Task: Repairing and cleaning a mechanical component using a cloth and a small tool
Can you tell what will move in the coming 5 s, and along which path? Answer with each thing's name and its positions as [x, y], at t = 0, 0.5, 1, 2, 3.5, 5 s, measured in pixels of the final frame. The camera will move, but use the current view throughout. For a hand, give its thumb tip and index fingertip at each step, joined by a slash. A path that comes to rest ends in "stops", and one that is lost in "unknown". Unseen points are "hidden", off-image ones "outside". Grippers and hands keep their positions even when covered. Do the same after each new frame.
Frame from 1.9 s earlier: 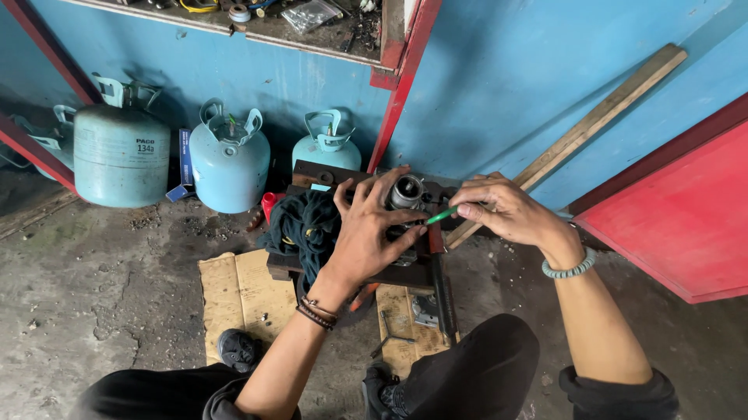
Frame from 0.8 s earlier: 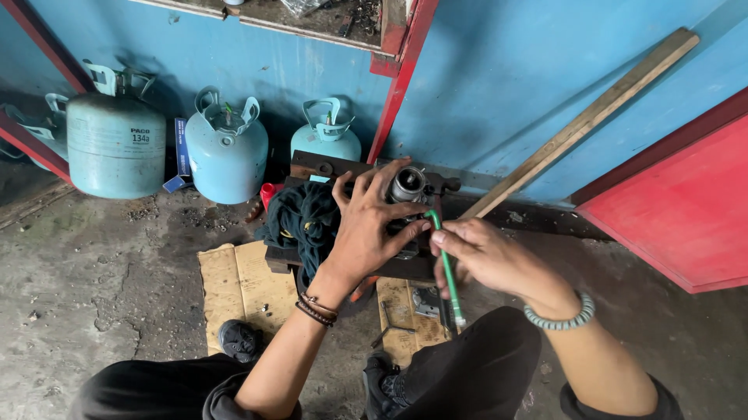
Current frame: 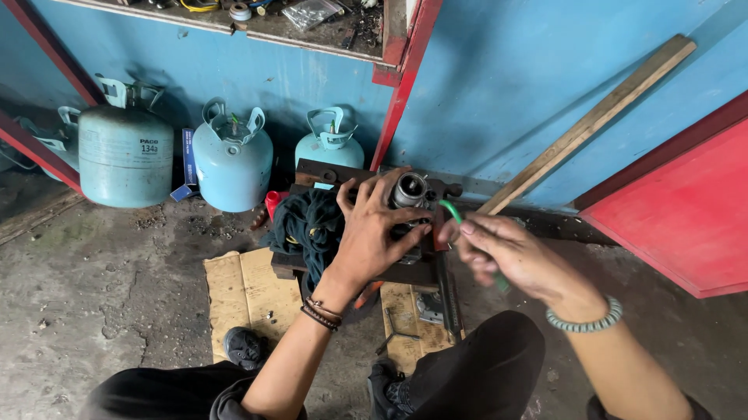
green L-shaped hex key: [472, 239] [447, 206] [440, 211] [417, 267] [443, 211] [399, 258]
right hand: [466, 221]/[452, 245] [464, 203]/[454, 211] [450, 205]/[442, 209] [427, 229]/[414, 245] [457, 208]/[441, 196] [421, 227]/[407, 239]

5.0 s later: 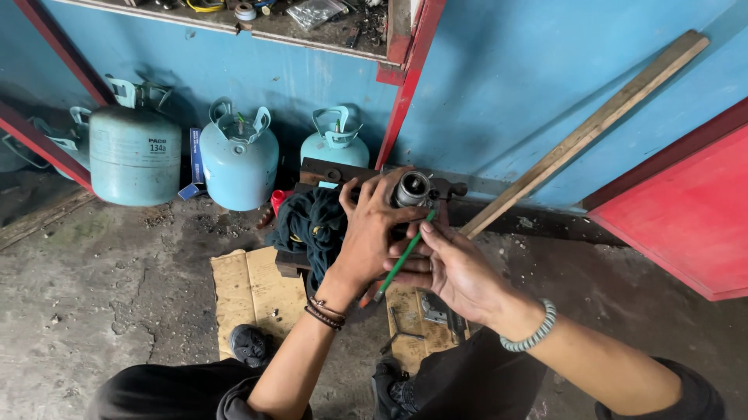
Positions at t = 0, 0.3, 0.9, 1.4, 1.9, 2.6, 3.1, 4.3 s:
green L-shaped hex key: [404, 255] [473, 232] [456, 210] [452, 212] [446, 212] [437, 267] [444, 260] [441, 212]
right hand: [427, 224]/[413, 236] [476, 215]/[450, 231] [479, 211]/[465, 217] [466, 204]/[454, 203] [462, 209]/[452, 205] [430, 233]/[421, 246] [448, 227]/[430, 240] [450, 205]/[437, 199]

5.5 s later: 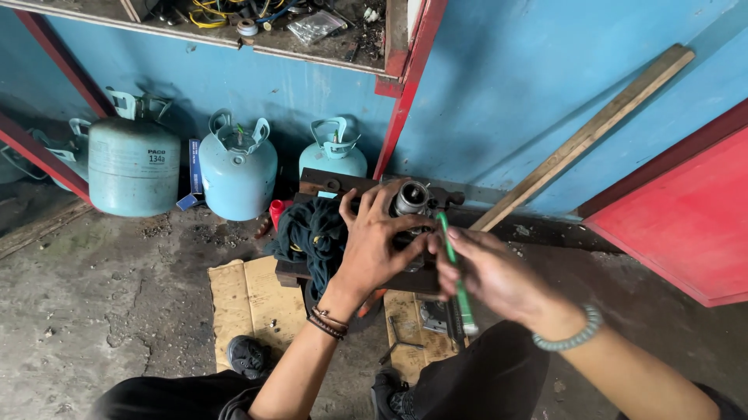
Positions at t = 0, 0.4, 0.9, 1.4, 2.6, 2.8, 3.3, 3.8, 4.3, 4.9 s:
green L-shaped hex key: [455, 271] [457, 216] [449, 218] [444, 217] [414, 267] [469, 263] [459, 221] [451, 220] [445, 225] [466, 233]
right hand: [451, 227]/[440, 248] [473, 220]/[466, 228] [457, 210]/[447, 217] [451, 209]/[444, 214] [434, 225]/[417, 237] [468, 217]/[449, 233] [477, 223]/[468, 236] [464, 213]/[455, 221] [458, 216]/[447, 218] [460, 228]/[452, 225]

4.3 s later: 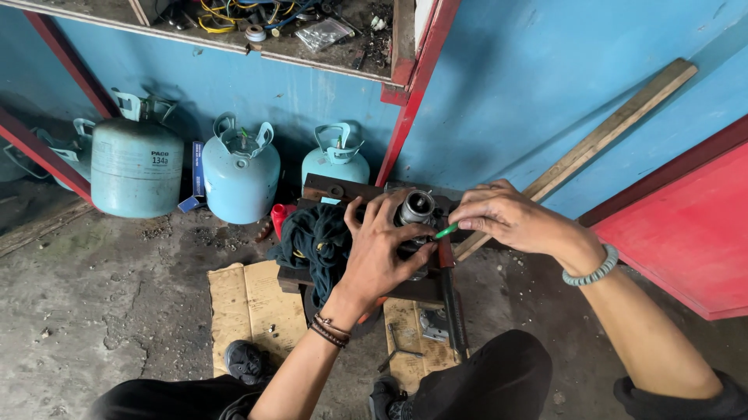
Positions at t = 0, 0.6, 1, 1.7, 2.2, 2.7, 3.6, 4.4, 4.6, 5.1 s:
green L-shaped hex key: [448, 231] [469, 239] [405, 270] [455, 232] [447, 231] [483, 264] [457, 229] [449, 229] stops
right hand: [461, 222]/[450, 224] [462, 235]/[455, 231] [431, 236]/[413, 246] [474, 230]/[462, 234] [456, 222]/[444, 221] [459, 239]/[457, 248] [475, 230]/[468, 242] [457, 224]/[450, 229] [459, 227]/[450, 229] [454, 230]/[444, 223]

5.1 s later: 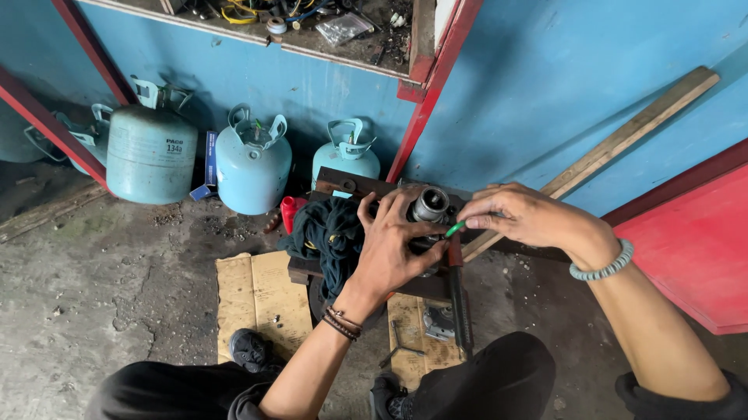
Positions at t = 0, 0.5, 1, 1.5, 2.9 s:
green L-shaped hex key: [457, 228] [417, 267] [460, 284] [469, 228] [454, 224]
right hand: [467, 228]/[456, 221] [440, 239]/[423, 245] [457, 246]/[442, 272] [488, 229]/[476, 235] [467, 223]/[459, 220]

